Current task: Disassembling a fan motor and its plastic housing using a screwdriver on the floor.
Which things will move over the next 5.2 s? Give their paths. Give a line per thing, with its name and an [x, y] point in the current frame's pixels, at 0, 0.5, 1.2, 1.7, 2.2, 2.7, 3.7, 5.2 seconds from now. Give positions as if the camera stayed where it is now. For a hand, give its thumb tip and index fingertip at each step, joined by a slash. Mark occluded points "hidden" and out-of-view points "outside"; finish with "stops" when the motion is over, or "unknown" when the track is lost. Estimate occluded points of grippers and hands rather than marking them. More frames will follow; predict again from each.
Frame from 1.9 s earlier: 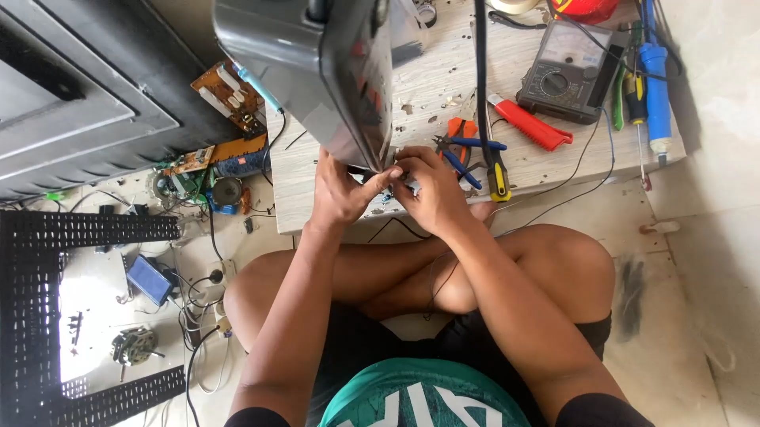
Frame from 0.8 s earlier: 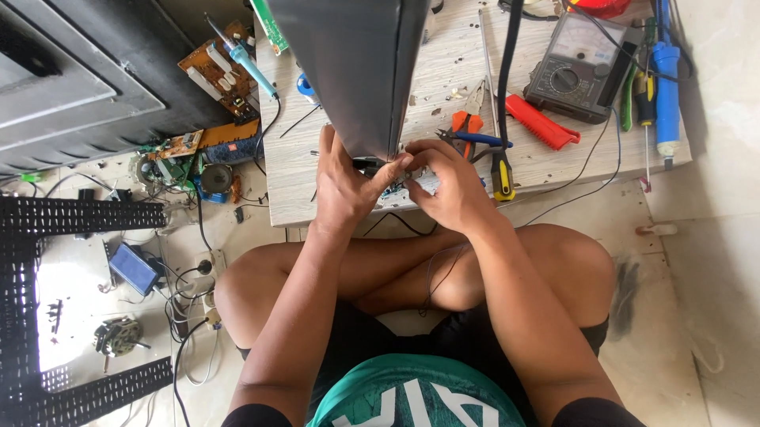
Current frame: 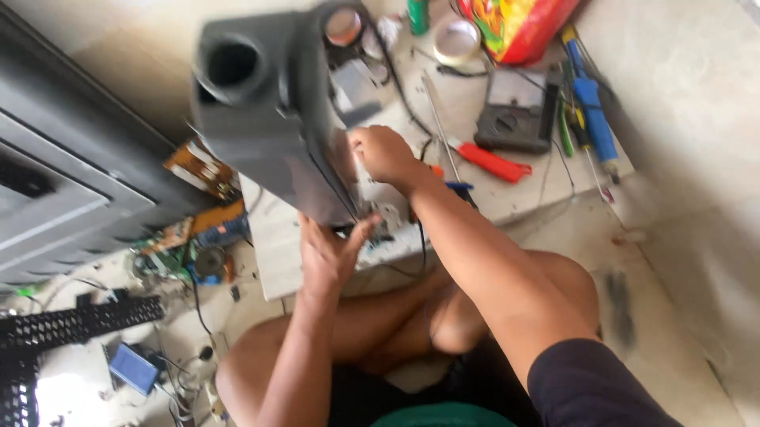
gray fan column with motor: [297, 148] [431, 113] [363, 157] [376, 142] [370, 142] [369, 141] [383, 134] [396, 136]
long yellow and black screwdriver: [457, 180] hidden hidden hidden hidden hidden hidden [669, 253]
left hand: [377, 217]/[327, 190] [375, 208]/[334, 179] [333, 232]/[310, 187] [350, 220]/[320, 180] [350, 221]/[318, 180] [349, 223]/[317, 181] [351, 220]/[323, 179] [349, 228]/[322, 183]
right hand: [357, 150]/[353, 149] [393, 158]/[387, 148] [389, 227]/[388, 224] [392, 222]/[395, 224] [396, 219]/[402, 220] [394, 217]/[403, 218] [396, 220]/[404, 219] [666, 247]/[726, 271]

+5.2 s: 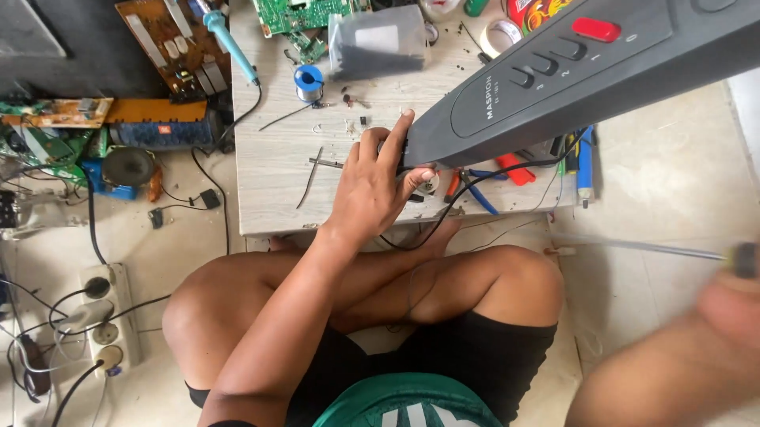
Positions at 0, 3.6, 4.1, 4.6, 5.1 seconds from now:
gray fan column with motor: [540, 95] [544, 99] [534, 96] [523, 97] [473, 99]
long yellow and black screwdriver: [730, 259] hidden [574, 144] hidden [750, 190]

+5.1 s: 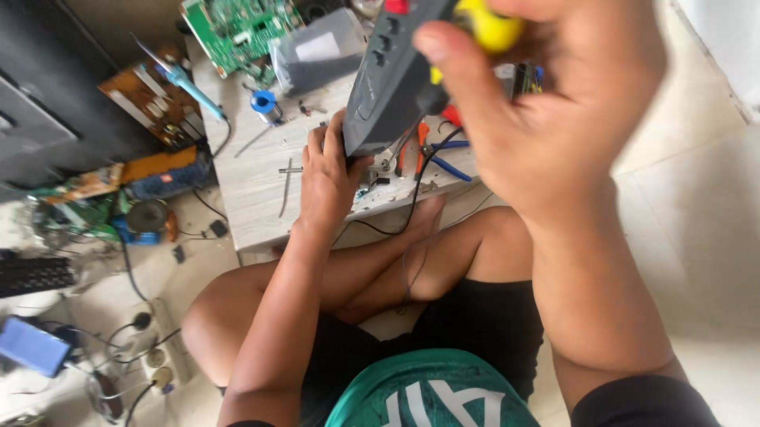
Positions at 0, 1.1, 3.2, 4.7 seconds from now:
gray fan column with motor: [392, 77] [355, 53] [242, 190] [214, 161]
long yellow and black screwdriver: [442, 85] [532, 121] [436, 144] [436, 144]
left hand: [366, 159]/[341, 113] [375, 172]/[332, 157] [268, 159]/[220, 113] [245, 155]/[178, 115]
right hand: [431, 28]/[493, 13] [515, 123]/[546, 128] unknown

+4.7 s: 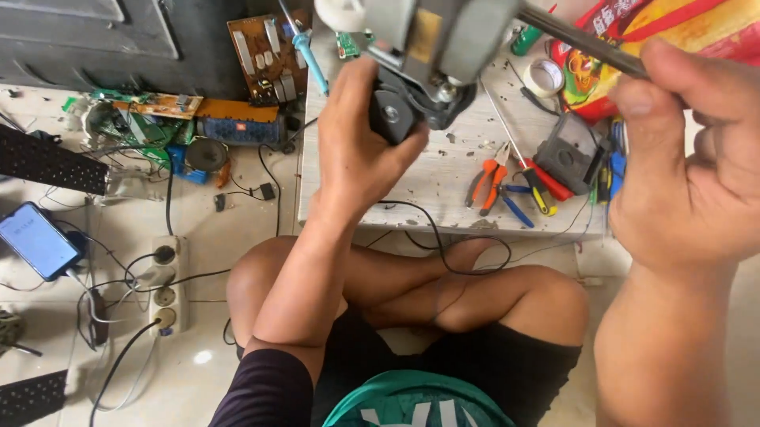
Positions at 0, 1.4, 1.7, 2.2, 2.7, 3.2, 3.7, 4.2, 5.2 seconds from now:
gray fan column with motor: [392, 119] [401, 109] [401, 112] [400, 116] [401, 116] [398, 119] [409, 128] [392, 135] [390, 134]
left hand: [418, 125]/[392, 65] [426, 125]/[400, 55] [424, 126]/[395, 57] [428, 128]/[399, 66] [429, 127]/[398, 65] [434, 128]/[394, 62] [444, 133]/[394, 68] [424, 138]/[379, 73] [424, 136]/[385, 78]
right hand: [640, 86]/[665, 61] [640, 43]/[611, 71] [629, 66]/[628, 54] [635, 83]/[664, 61] [680, 54]/[635, 91] [650, 83]/[672, 70] [684, 110]/[705, 96] [680, 134]/[703, 118] [646, 124]/[678, 107]

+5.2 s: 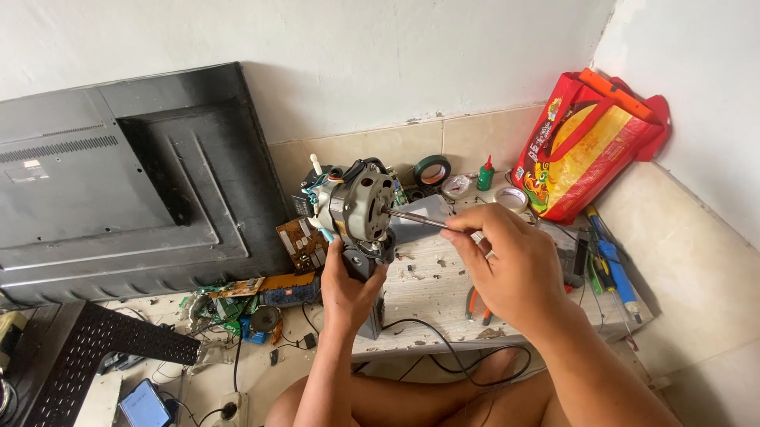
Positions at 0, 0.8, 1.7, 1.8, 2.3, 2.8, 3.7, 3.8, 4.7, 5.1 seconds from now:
gray fan column with motor: [359, 270] [359, 270] [349, 274] [333, 282] [444, 344] [555, 352] [535, 374] [538, 378] [579, 346] [515, 345]
black power cord with plug: [451, 350] [451, 350] [451, 350] [451, 350] [451, 350] [466, 402] [395, 422] outside outside outside
left hand: [381, 266]/[349, 238] [380, 262]/[343, 234] [342, 275]/[337, 236] [317, 276]/[315, 237] [459, 320]/[434, 288] [439, 360]/[440, 354] outside/[384, 424] outside/[377, 413] [475, 398]/[456, 397] [441, 400]/[441, 378]
right hand: [447, 234]/[455, 222] [448, 226]/[450, 221] [425, 393]/[415, 387] [435, 368]/[431, 377] [426, 392]/[441, 330] [562, 391]/[527, 314] [551, 383]/[516, 325] [548, 346]/[515, 344] [581, 392]/[545, 306] [513, 349]/[489, 312]

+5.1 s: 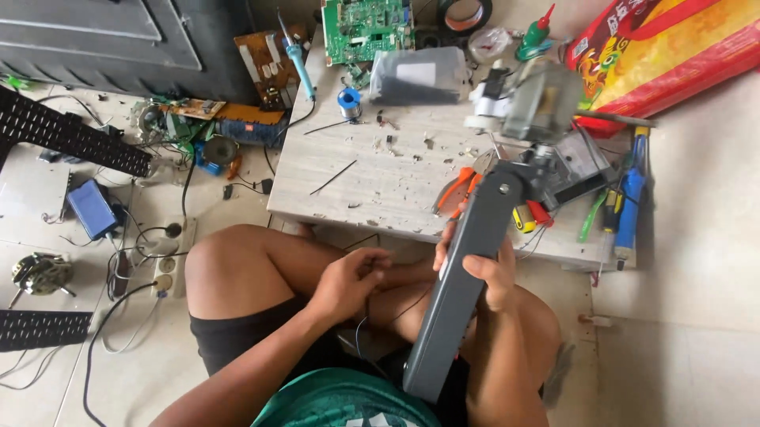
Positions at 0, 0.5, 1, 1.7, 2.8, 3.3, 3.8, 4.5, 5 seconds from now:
gray fan column with motor: [473, 255] [462, 259] [445, 254] [439, 244] [425, 231] [434, 239] [431, 240] [436, 240] [427, 239]
black power cord with plug: [366, 297] [301, 262] [297, 223] [304, 246] [314, 195] [279, 194] [236, 324] [251, 310] [226, 368]
left hand: [379, 277]/[388, 257] [308, 261]/[304, 236] [258, 208]/[245, 193] [292, 257]/[294, 246] [256, 179]/[254, 175] [123, 158]/[159, 133] [188, 426]/[254, 360] [231, 204]/[233, 208] [134, 296]/[140, 303]
right hand: [467, 259]/[460, 210] [461, 245]/[440, 222] [445, 230]/[432, 218] [438, 219]/[423, 208] [420, 212]/[420, 208] [431, 213]/[422, 208] [428, 216]/[416, 206] [431, 209]/[419, 202] [425, 209]/[414, 206]

